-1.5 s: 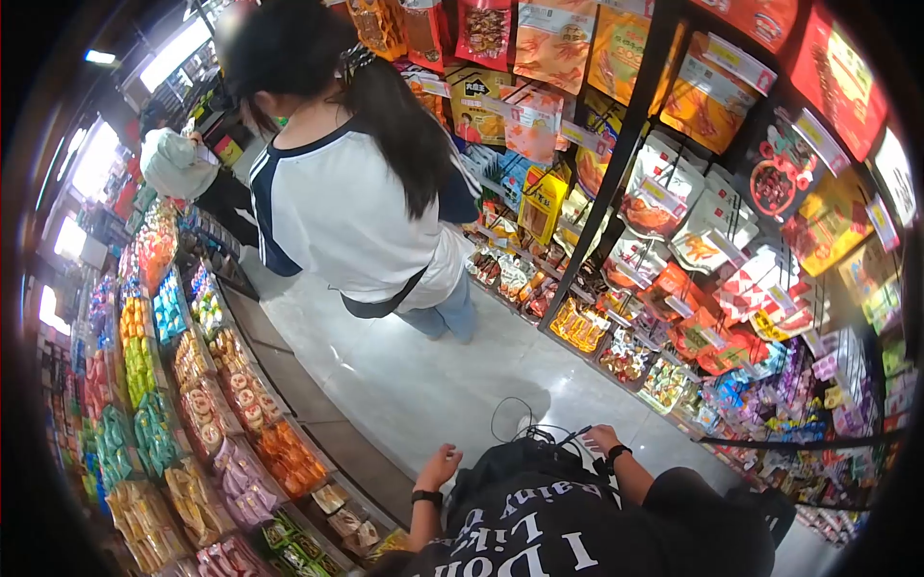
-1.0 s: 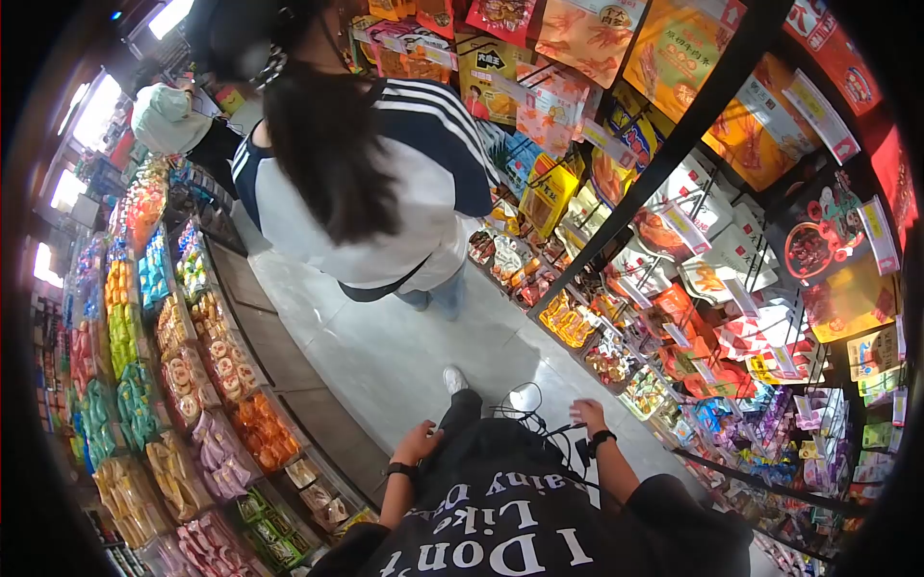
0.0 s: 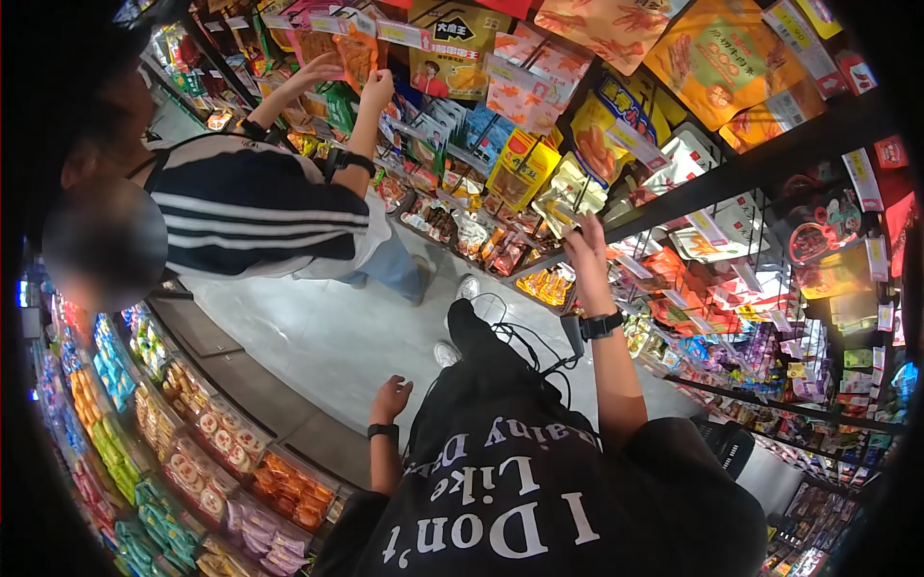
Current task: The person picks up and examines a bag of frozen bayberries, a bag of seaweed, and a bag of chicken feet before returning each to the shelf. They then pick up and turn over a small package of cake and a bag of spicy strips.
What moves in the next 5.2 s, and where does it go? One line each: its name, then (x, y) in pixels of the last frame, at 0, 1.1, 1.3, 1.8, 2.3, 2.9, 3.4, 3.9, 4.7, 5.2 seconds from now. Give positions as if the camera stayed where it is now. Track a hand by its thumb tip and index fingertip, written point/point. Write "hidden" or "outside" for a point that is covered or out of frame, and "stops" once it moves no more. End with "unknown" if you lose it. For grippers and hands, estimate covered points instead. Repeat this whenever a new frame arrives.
pink bag of boneless chicken feet: (533, 81) (529, 93) (523, 100) (525, 107) (511, 107) (511, 115) (511, 110) (523, 106) stops
black smartphone: hidden hidden hidden hidden hidden hidden hidden hidden (655, 391) (677, 385)
left hand: (411, 383)/(401, 378) (466, 195)/(460, 188) (472, 167)/(466, 160) (481, 155)/(478, 151) (464, 152)/(461, 149) (466, 152)/(465, 146) (466, 150)/(469, 143) (482, 148)/(492, 140) (490, 140)/(497, 132) (489, 136)/(496, 128)
right hand: (572, 231)/(586, 213) (542, 119)/(541, 105) (545, 125)/(537, 116) (554, 109)/(544, 97) (547, 143)/(553, 127) (583, 353)/(577, 351) (560, 349)/(560, 349) (554, 359)/(554, 359) (649, 388)/(648, 379) (683, 399)/(681, 377)

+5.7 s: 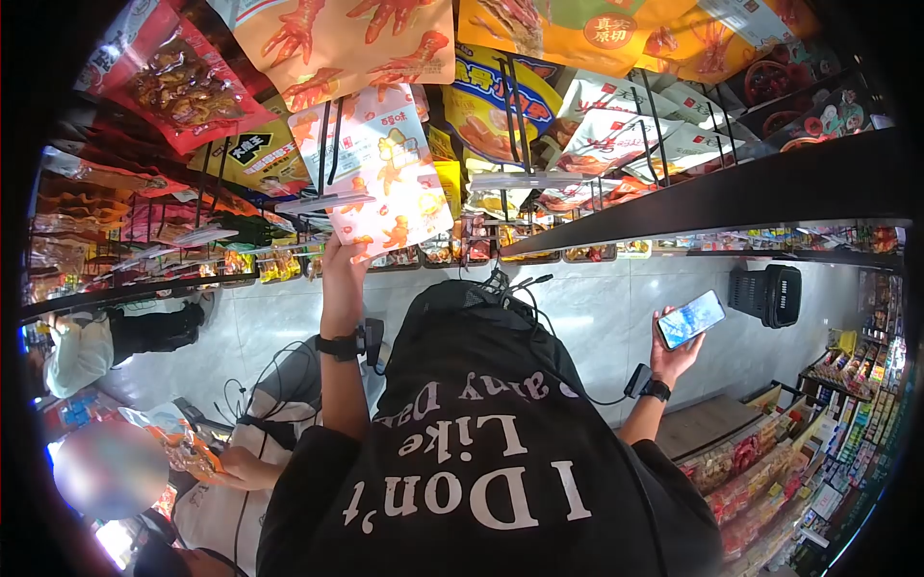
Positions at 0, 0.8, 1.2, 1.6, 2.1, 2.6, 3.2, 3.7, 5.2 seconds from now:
pink bag of boneless chicken feet: (371, 173) (374, 174) (373, 176) (367, 176) (364, 175) (366, 169) (365, 169) (360, 207) (392, 367)
black smartphone: (690, 319) (686, 315) (668, 314) hidden hidden hidden hidden hidden hidden
left hand: (357, 244)/(361, 220) (356, 246)/(360, 217) (351, 249)/(353, 228) (347, 250)/(349, 221) (348, 248)/(352, 219) (346, 239)/(353, 213) (349, 241)/(353, 208) (330, 281)/(330, 242) (407, 425)/(397, 393)
right hand: (705, 333)/(690, 309) (702, 329)/(687, 304) (686, 322)/(666, 306) (587, 373)/(581, 377) (584, 375)/(580, 374) (580, 366)/(578, 363) (572, 352)/(568, 346) (567, 315)/(562, 310) (428, 386)/(415, 366)

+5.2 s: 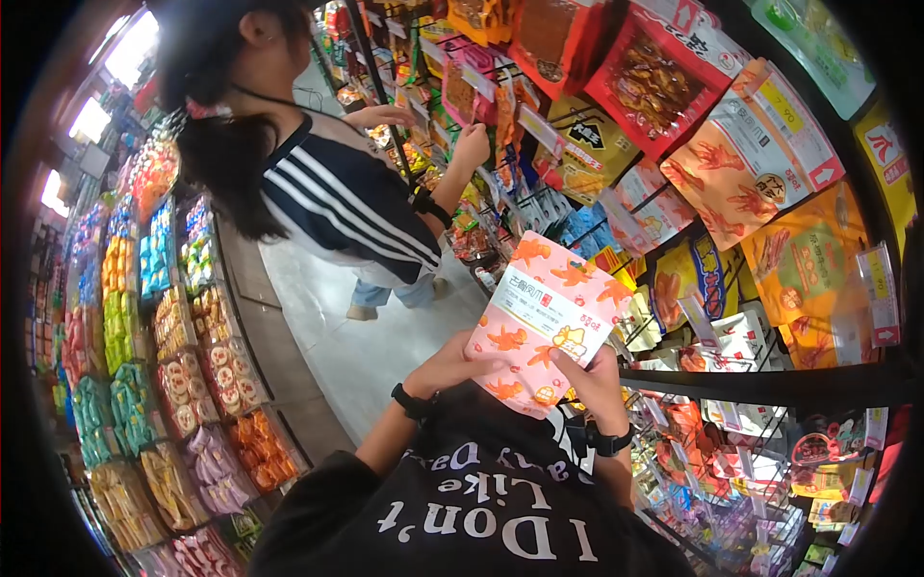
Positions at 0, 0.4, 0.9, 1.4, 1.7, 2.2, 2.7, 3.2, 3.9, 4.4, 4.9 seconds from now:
pink bag of boneless chicken feet: (546, 323) (540, 325) (511, 290) (534, 245) (549, 251) (563, 269) (573, 295) (594, 269) (609, 249) (624, 232) (629, 217)
left hand: (501, 362)/(512, 341) (495, 373)/(502, 355) (481, 305)/(487, 288) (514, 257)/(518, 246) (527, 262)/(532, 251) (545, 280)/(549, 269) (564, 298)/(570, 280) (584, 274)/(588, 259) (601, 248)/(601, 235) (608, 234)/(611, 221) (573, 245)/(568, 229)
right hand: (553, 356)/(555, 339) (526, 375)/(535, 349) (506, 336)/(513, 312) (546, 318)/(545, 312) (554, 325)/(553, 317) (562, 344)/(562, 336) (579, 352)/(575, 346) (595, 326)/(593, 320) (607, 302)/(604, 299) (619, 281)/(616, 278) (589, 293)/(602, 290)

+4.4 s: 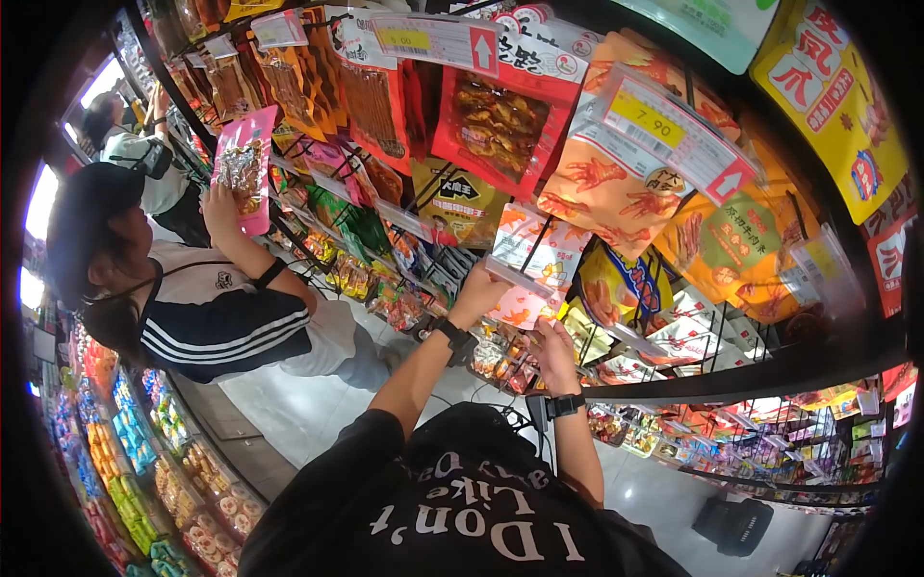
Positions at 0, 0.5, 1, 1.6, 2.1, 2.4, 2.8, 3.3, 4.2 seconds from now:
small teal cake package: hidden hidden hidden hidden (172, 568) (172, 568) (171, 569) (144, 570) hidden
left hand: (515, 280)/(514, 265) (486, 301)/(476, 287) (366, 423)/(366, 416) (269, 538)/(275, 534) outside outside (244, 576)/(250, 575) outside unknown
right hand: (543, 320)/(540, 318) (520, 342)/(533, 329) (457, 395)/(455, 388) (274, 450)/(278, 448) (210, 487)/(217, 487) (164, 524)/(166, 523) (163, 562)/(158, 562) (136, 566)/(138, 565) unknown

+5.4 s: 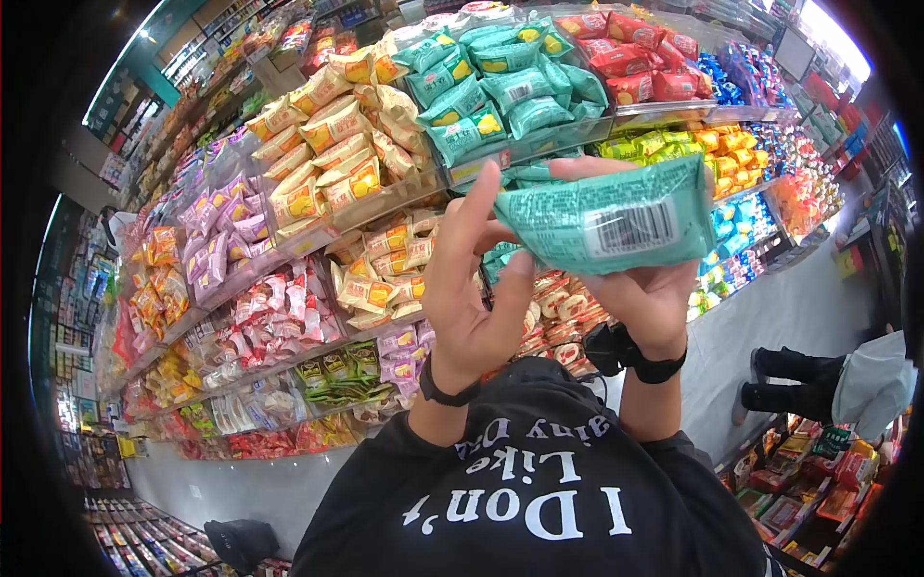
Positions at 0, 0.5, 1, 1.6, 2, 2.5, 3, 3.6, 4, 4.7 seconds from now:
small teal cake package: (606, 219) (619, 162) (571, 226) (556, 228) stops
left hand: (534, 255)/(474, 168) (476, 218)/(472, 187) (531, 262)/(528, 241) (528, 260)/(525, 249) (528, 261)/(526, 249) (528, 261)/(525, 250) (468, 258)/(459, 240) (415, 252)/(406, 237) (422, 251)/(418, 236) (411, 256)/(416, 245)
right hand: (591, 265)/(659, 168) (616, 192)/(633, 152) (590, 231)/(579, 212) (571, 240)/(562, 214) (606, 212)/(619, 192) (602, 209)/(614, 193) (586, 221)/(599, 202) (452, 268)/(434, 259) (440, 284)/(424, 266) (436, 276)/(427, 258)

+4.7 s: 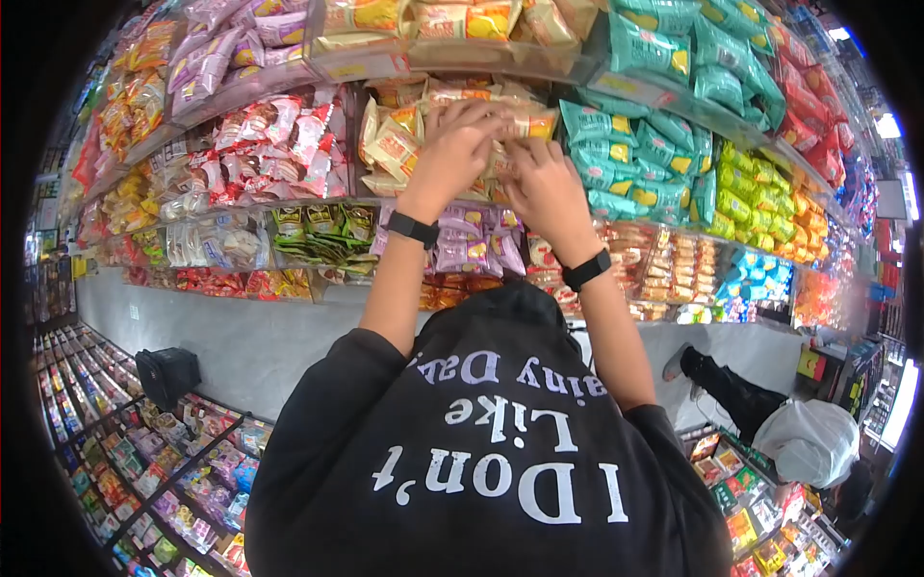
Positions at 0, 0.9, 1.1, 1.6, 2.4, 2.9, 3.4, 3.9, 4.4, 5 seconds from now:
left hand: (492, 138)/(503, 127) (547, 302)/(559, 271) (552, 310)/(569, 273) (557, 313)/(566, 280) (492, 318)/(512, 286) (479, 344)/(486, 335) (474, 335)/(475, 327) (468, 312)/(476, 308) (467, 337)/(470, 331) (433, 437)/(438, 431)
right hand: (514, 177)/(514, 151) (613, 282)/(626, 261) (618, 282)/(634, 255) (626, 308)/(639, 292) (518, 405)/(523, 401) (444, 456)/(448, 453) (370, 481)/(371, 477) (392, 476)/(390, 470) (395, 474)/(393, 468) (321, 473)/(322, 464)

